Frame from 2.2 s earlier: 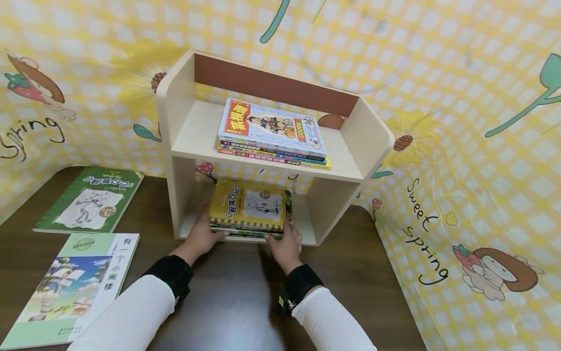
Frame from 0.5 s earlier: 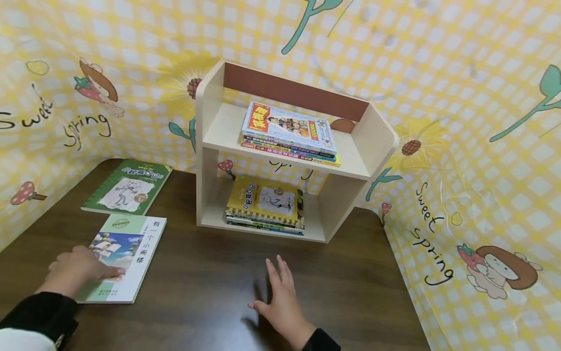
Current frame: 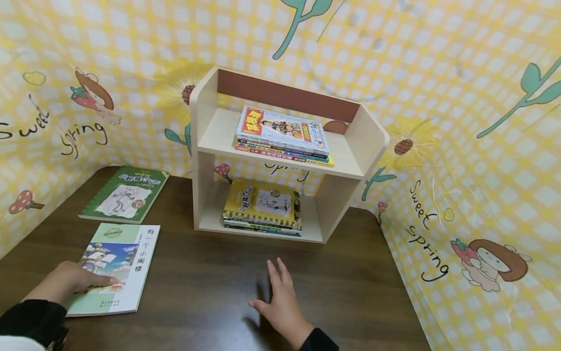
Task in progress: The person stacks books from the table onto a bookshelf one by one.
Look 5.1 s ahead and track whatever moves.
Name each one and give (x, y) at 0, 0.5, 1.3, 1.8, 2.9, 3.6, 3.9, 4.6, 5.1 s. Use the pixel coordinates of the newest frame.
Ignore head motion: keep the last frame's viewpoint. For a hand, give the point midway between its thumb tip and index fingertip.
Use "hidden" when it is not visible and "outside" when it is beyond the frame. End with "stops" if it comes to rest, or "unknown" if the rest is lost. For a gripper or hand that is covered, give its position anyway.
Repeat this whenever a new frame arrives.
light green and white book with sailing ship cover: (114, 267) (114, 265) (197, 254) (232, 244) (256, 265) (256, 258) (253, 254) (249, 227) (250, 218)
left hand: (86, 279) (93, 269) (176, 253) (211, 248) (210, 240) (217, 239) (215, 237) (210, 225) (212, 221)
right hand: (252, 278) (253, 270) (246, 250) (252, 248) (271, 256) (272, 245) (275, 239) (286, 223) (282, 226)

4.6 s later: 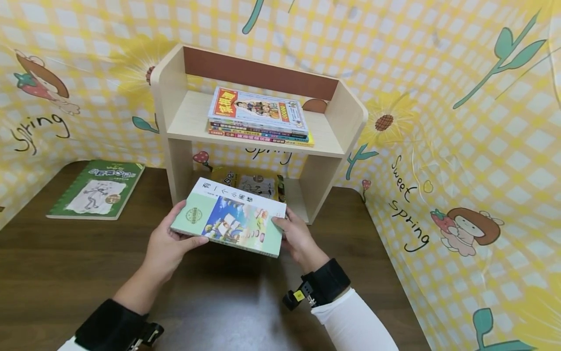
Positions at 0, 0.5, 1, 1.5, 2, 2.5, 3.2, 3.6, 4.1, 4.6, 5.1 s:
light green and white book with sailing ship cover: (231, 216) (230, 207) (234, 205) (244, 172) (254, 137) (256, 125) (258, 115) (257, 112) (257, 109) stops
left hand: (188, 217) (190, 213) (190, 213) (195, 179) (206, 141) (212, 127) (220, 116) (216, 110) (219, 108) (221, 107) (217, 109)
right hand: (269, 209) (265, 213) (267, 214) (285, 187) (288, 150) (286, 138) (285, 126) (288, 123) stops

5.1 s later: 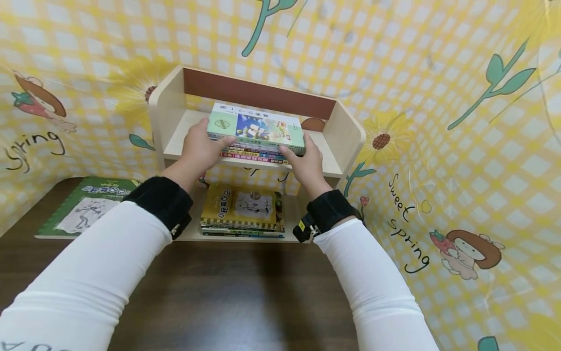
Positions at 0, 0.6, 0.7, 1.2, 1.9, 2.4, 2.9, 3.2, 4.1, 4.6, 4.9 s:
dark green Diary of a Wimpy Kid book: (86, 207) (86, 207) (86, 207) (86, 207) (90, 204) (90, 206) (92, 206) (85, 212) (60, 217) (91, 235) (139, 242)
left hand: (215, 127) (173, 162) (157, 173) (67, 217) (57, 227) (54, 231) (54, 229) (49, 238) (33, 252) (58, 274) (105, 279)
right hand: (283, 139) (287, 175) (284, 187) (260, 239) (244, 271) (243, 273) (246, 272) (246, 274) (243, 279) (233, 270) (226, 257)

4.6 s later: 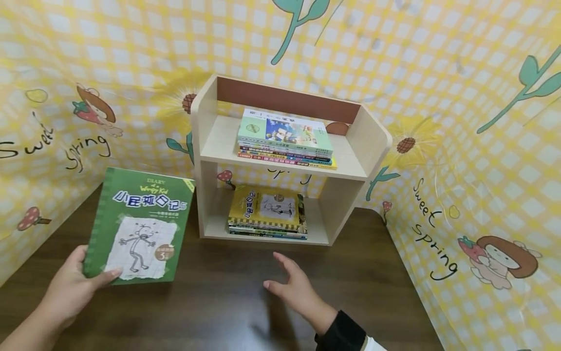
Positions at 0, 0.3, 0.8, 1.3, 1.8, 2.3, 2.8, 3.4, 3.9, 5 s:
dark green Diary of a Wimpy Kid book: (140, 226) (182, 236) (245, 244) (260, 240) (257, 272) (267, 288) (267, 275) (259, 230) (262, 216) (281, 159)
left hand: (111, 260) (150, 266) (213, 270) (232, 270) (217, 245) (223, 255) (224, 251) (211, 230) (212, 222) (232, 160)
right hand: (260, 266) (255, 252) (254, 254) (270, 248) (276, 264) (285, 272) (295, 249) (295, 239) (297, 230) (309, 175)

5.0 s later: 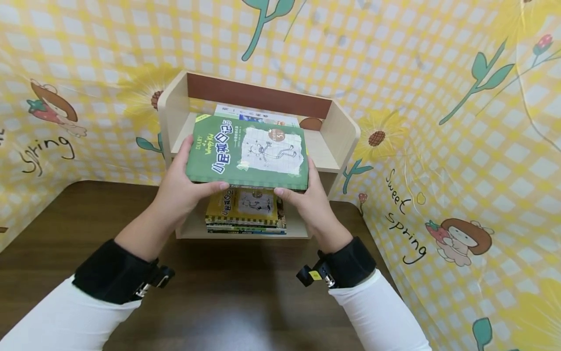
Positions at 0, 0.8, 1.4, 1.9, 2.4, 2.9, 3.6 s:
dark green Diary of a Wimpy Kid book: (249, 151) (253, 135) (254, 125) (255, 121) (255, 119) (256, 118) hidden
left hand: (203, 156) (214, 134) (217, 124) (220, 120) stops
right hand: (282, 168) (280, 148) (280, 137) (279, 132) (281, 129) (283, 130) unknown

